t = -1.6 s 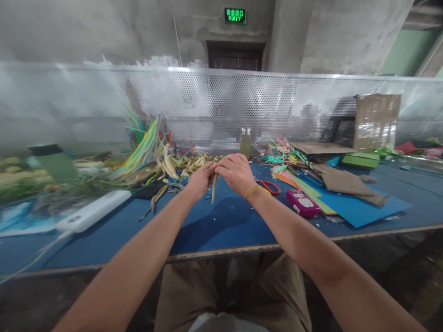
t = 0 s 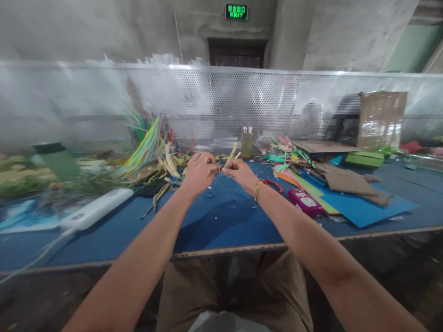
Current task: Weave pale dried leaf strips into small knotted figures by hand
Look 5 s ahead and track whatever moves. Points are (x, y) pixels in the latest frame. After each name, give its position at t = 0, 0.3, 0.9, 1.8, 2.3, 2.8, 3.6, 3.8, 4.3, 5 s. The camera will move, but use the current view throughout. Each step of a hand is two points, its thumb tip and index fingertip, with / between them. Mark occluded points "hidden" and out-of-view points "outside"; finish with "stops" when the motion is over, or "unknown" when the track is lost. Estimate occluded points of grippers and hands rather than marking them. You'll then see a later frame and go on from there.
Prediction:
left hand: (218, 172)/(222, 171) (224, 173)/(229, 166) (225, 173)/(229, 166) (226, 172)/(228, 168) (225, 172)/(223, 165) (225, 176)/(221, 169) (224, 170)/(221, 167) (224, 170)/(221, 166) (219, 168)/(215, 165) (219, 170)/(216, 168)
right hand: (221, 170)/(228, 172) (222, 167)/(228, 170) (221, 170)/(226, 172) (224, 169)/(227, 168) (225, 167)/(227, 166) (225, 169)/(225, 168) (227, 169)/(227, 172) (227, 168)/(227, 171) (227, 163)/(235, 161) (225, 169)/(220, 170)

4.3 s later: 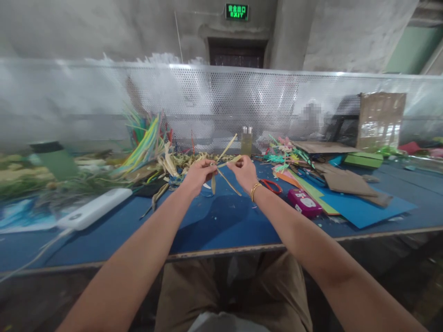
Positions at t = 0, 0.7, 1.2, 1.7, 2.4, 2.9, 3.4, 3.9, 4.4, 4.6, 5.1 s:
left hand: (219, 168)/(215, 165) (219, 170)/(216, 167) (221, 171)/(218, 168) (220, 170)/(218, 166) (221, 171)/(221, 163) (223, 172)/(224, 163) (222, 174)/(224, 163) (222, 172)/(223, 165) (221, 175)/(226, 167) (220, 175)/(226, 164) (215, 173)/(224, 164)
right hand: (227, 163)/(235, 161) (225, 169)/(220, 170) (222, 171)/(219, 172) (222, 168)/(220, 170) (223, 167)/(225, 169) (223, 168)/(225, 168) (223, 168)/(226, 171) (223, 170)/(224, 174) (221, 171)/(222, 174) (222, 171)/(223, 174) (224, 168)/(225, 172)

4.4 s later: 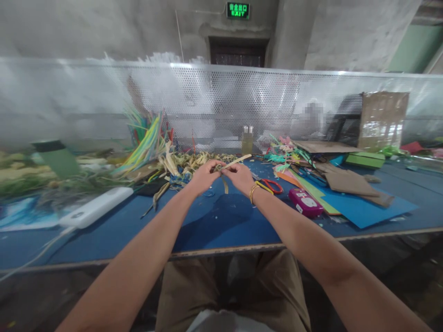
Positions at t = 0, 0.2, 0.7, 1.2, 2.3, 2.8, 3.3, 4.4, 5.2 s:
left hand: (222, 174)/(227, 167) (221, 175)/(227, 164) (216, 172)/(225, 164) (225, 172)/(225, 164) (220, 166)/(218, 161) (218, 163)/(213, 161) (218, 165)/(217, 162) stops

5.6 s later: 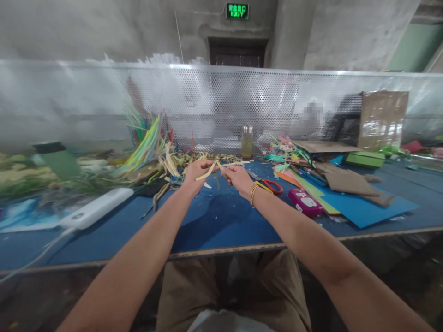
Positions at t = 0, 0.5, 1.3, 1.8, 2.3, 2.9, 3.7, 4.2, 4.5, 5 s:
pale dried leaf strip weaving: (217, 164) (217, 163) (220, 164) (216, 162) (221, 165) (225, 169) (229, 177) (226, 173) stops
left hand: (221, 167)/(218, 165) (221, 167)/(218, 163) (225, 170)/(223, 167) (219, 166)/(217, 163) (226, 171)/(224, 167) (226, 176)/(227, 173) (230, 182)/(231, 180) (227, 177)/(227, 175) stops
right hand: (221, 169)/(223, 176) (221, 168)/(223, 176) (222, 165)/(223, 174) (221, 169)/(224, 171) (222, 166)/(227, 174) (227, 165)/(227, 172) (245, 158)/(243, 161) (234, 159)/(232, 166) (224, 166)/(228, 171) (228, 165)/(231, 169)

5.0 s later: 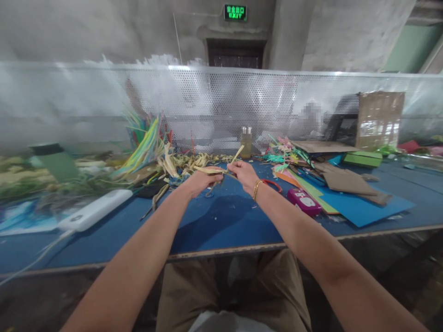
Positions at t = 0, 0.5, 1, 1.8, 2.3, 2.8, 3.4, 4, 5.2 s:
left hand: (225, 178)/(225, 174) (226, 180)/(225, 175) (226, 174)/(224, 172) (226, 176)/(226, 173) (224, 170)/(226, 168) (222, 169)/(226, 169) (226, 176)/(226, 176) (224, 171)/(225, 176) (229, 177)/(230, 179)
right hand: (227, 165)/(230, 170) (226, 165)/(230, 170) (223, 165)/(228, 170) (224, 165)/(226, 167) (224, 165)/(228, 168) (227, 164)/(232, 167) (230, 161)/(235, 166) (228, 160)/(227, 161) (226, 160)/(226, 163)

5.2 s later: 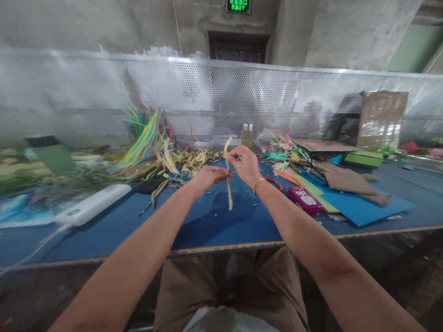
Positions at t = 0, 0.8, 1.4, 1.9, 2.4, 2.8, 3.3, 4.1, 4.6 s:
pale dried leaf strip weaving: (227, 172) (220, 162) (218, 161) (213, 160) (215, 163) (214, 164) (217, 165) (224, 168) (225, 171)
left hand: (230, 174)/(231, 176) (223, 167)/(223, 163) (220, 164)/(219, 162) (218, 161)/(216, 159) (220, 164)/(219, 161) (218, 165)/(218, 161) (220, 167)/(219, 162) (225, 167)/(226, 168) (229, 172)/(229, 174)
right hand: (227, 156)/(227, 159) (224, 166)/(225, 175) (224, 169)/(227, 177) (213, 177)/(220, 181) (215, 181)/(216, 187) (212, 186)/(214, 192) (210, 192)/(213, 198) (225, 163)/(226, 168) (227, 162)/(231, 169)

